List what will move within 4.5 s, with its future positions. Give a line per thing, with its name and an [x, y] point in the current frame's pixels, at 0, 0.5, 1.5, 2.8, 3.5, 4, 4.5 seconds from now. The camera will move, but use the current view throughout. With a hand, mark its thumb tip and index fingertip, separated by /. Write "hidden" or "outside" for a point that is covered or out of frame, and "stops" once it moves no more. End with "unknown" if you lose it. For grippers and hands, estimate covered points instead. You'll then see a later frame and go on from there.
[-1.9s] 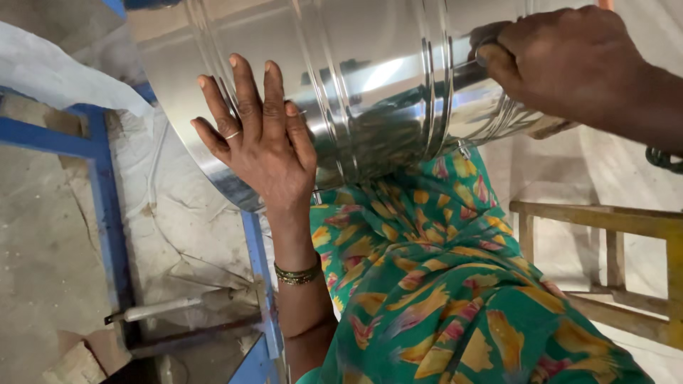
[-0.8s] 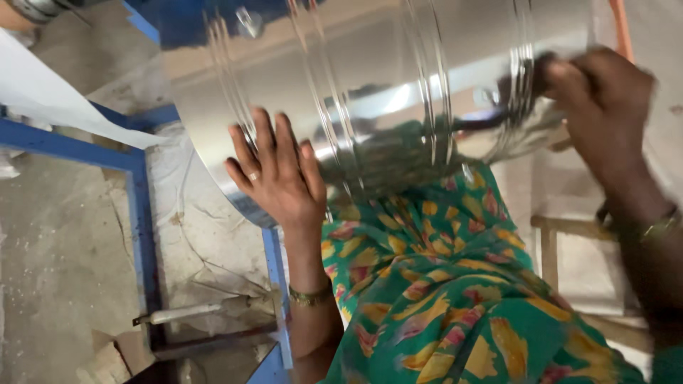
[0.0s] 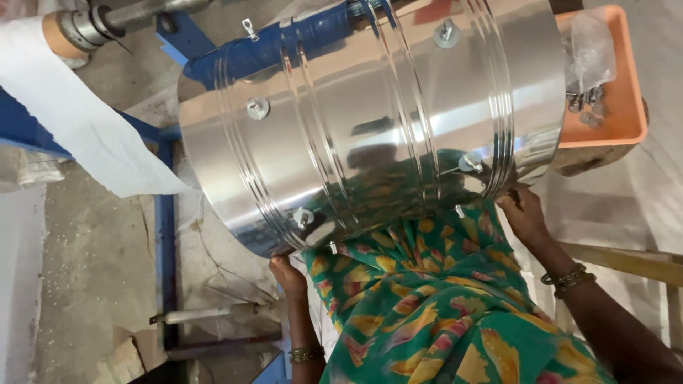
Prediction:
shiny ribbed steel drum with bolts: [371, 119] [380, 125] [377, 114] [368, 111] [371, 112] [365, 108] [353, 104]
small metal wrench: hidden hidden [558, 197] [459, 176] [468, 186] [476, 173] hidden
left hand: [272, 255]/[289, 242] [243, 229]/[259, 240] [278, 121]/[243, 96] [278, 109]/[264, 85] [231, 88]/[197, 68] [198, 124]/[208, 125] [297, 241]/[280, 226]
right hand: [493, 193]/[495, 189] [544, 166]/[535, 169] [521, 177]/[523, 172] [453, 184]/[473, 196] [457, 190]/[474, 196] [467, 177]/[481, 185] [480, 98]/[487, 107]

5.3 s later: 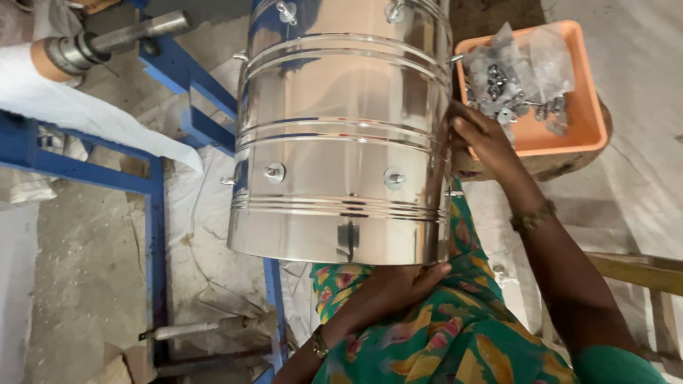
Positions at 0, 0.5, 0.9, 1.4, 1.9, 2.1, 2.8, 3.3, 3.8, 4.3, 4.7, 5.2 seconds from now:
shiny ribbed steel drum with bolts: [344, 112] [335, 103] [337, 86] [349, 93] [328, 106] [317, 104] [317, 100] [315, 122] [320, 99] [344, 119] [330, 128] [349, 119]
left hand: [443, 272]/[422, 295] [246, 251]/[197, 219] [229, 203]/[226, 173] [266, 220]/[257, 196] [308, 248]/[296, 223] [329, 238]/[328, 218] [390, 212]/[396, 180] [178, 79]/[150, 63] [177, 135]/[179, 162] [218, 175]/[168, 163] [240, 151]/[221, 154] [194, 153]/[195, 139]
right hand: [456, 119]/[447, 105] [423, 263]/[434, 190] [429, 236]/[435, 179] [460, 195]/[466, 148] [468, 122]/[465, 97] [471, 95]/[466, 71] [429, 184]/[444, 135] [389, 234]/[386, 208] [464, 123]/[467, 119] [507, 88]/[510, 100] [487, 87]/[492, 87] [473, 83]/[481, 69]

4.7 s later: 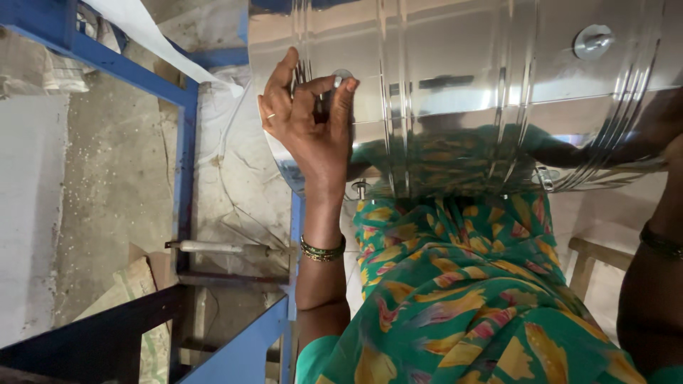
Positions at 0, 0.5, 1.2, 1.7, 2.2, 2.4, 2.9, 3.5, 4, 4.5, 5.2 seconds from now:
shiny ribbed steel drum with bolts: [459, 75] [460, 69] [509, 69] [495, 74] [497, 66] [501, 65] [499, 69] [491, 66] [491, 68] [470, 74] [469, 73]
left hand: [357, 83]/[334, 83] [301, 76]/[307, 59] [365, 106]/[372, 86] [374, 111]/[381, 91] [380, 113]/[384, 89] [381, 114]/[385, 89] [384, 117]/[385, 90] [390, 115]/[386, 85] [398, 114]/[391, 80] [278, 109]/[295, 100] [565, 64]/[575, 4]
right hand: [670, 56]/[674, 57] [652, 48]/[667, 32] [402, 136]/[377, 113] [400, 118]/[405, 105] [404, 107]/[404, 93] [408, 98]/[417, 86] [406, 104]/[417, 91] [393, 99]/[410, 84] [388, 108]/[397, 94] [562, 56]/[569, 78] [608, 45]/[638, 27]

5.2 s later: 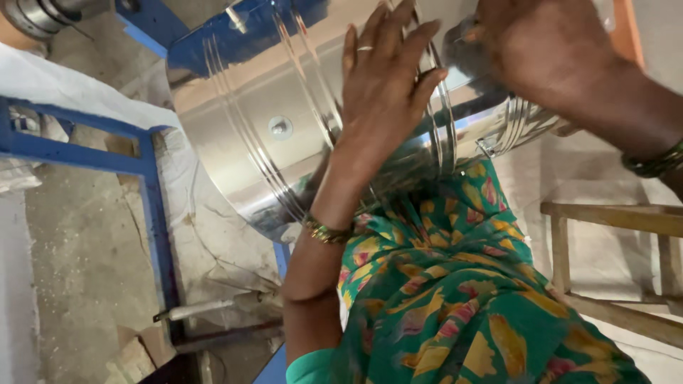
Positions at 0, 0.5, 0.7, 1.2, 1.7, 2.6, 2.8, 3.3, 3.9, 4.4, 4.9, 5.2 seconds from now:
shiny ribbed steel drum with bolts: [368, 94] [363, 98] [364, 98] [378, 93] [373, 83] [371, 85] [364, 88] [385, 91] [379, 80] [376, 81] [369, 81] [371, 85]
small metal wrench: hidden hidden hidden [497, 151] [512, 148] [533, 144] [540, 135] [563, 105] [608, 45] hidden hidden hidden
left hand: [445, 68]/[432, 18] [452, 71]/[432, 14] [417, 123]/[398, 67] [258, 222]/[230, 216] [279, 185]/[240, 179] [299, 224]/[307, 214] [282, 221]/[291, 217] [228, 195]/[252, 208] [299, 93]/[246, 61] [275, 82]/[243, 51] [272, 81]/[242, 46] [271, 72]/[243, 38]
right hand: [474, 45]/[492, 25] [487, 60]/[490, 36] [499, 120]/[502, 103] [492, 163]/[503, 147] [493, 155]/[510, 158] [512, 141]/[523, 116] [509, 151]/[517, 134] [554, 109]/[574, 112] [569, 43]/[597, 8] [471, 34]/[488, 23] [481, 50]/[501, 32] [483, 50]/[487, 46]

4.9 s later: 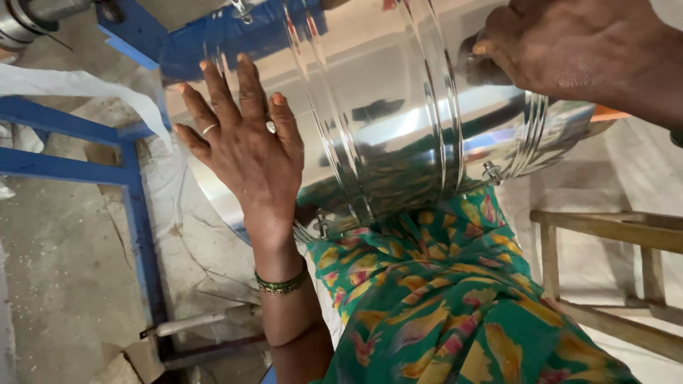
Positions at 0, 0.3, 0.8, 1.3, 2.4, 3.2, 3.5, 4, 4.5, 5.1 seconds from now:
shiny ribbed steel drum with bolts: [374, 96] [374, 99] [379, 104] [379, 97] [391, 98] [384, 100] [382, 94] [382, 97] [381, 89] [384, 102]
small metal wrench: hidden hidden [489, 166] [489, 150] [493, 155] [491, 155] [494, 154] [496, 149] [498, 150] [509, 168]
left hand: [274, 96]/[243, 59] [273, 86]/[244, 51] [287, 80]/[236, 56] [280, 107]/[268, 102] [307, 121]/[278, 137] [290, 129]/[278, 130] [280, 149]/[249, 138] [219, 158]/[238, 149] [197, 151]/[234, 125] [256, 164]/[280, 155]
right hand: [485, 67]/[504, 50] [486, 67]/[489, 63] [480, 178]/[502, 175] [480, 162]/[501, 159] [483, 164]/[499, 161] [481, 165]/[503, 165] [480, 163]/[501, 163] [485, 157]/[504, 158] [487, 160]/[509, 162] [501, 179]/[515, 177]

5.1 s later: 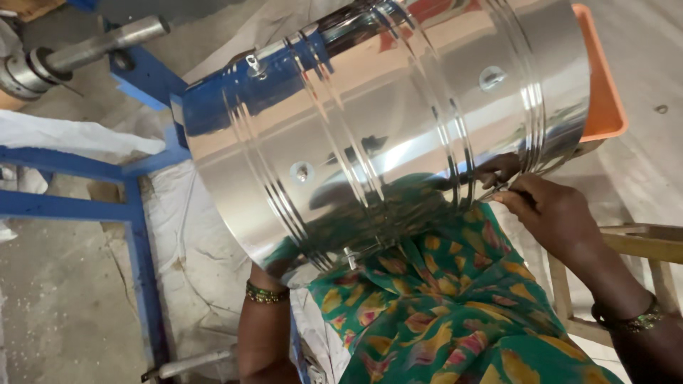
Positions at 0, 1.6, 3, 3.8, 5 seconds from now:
shiny ribbed steel drum with bolts: [384, 133] [363, 116] [372, 122] [382, 123] [405, 132]
left hand: [267, 198]/[289, 187] [397, 276]/[402, 264] [443, 249]/[429, 258] [313, 280]/[290, 268] [255, 233]/[263, 236]
right hand: [501, 199]/[514, 196] [587, 137]/[560, 128] [536, 140]/[515, 139] [544, 150]/[530, 157] [575, 133]/[572, 145]

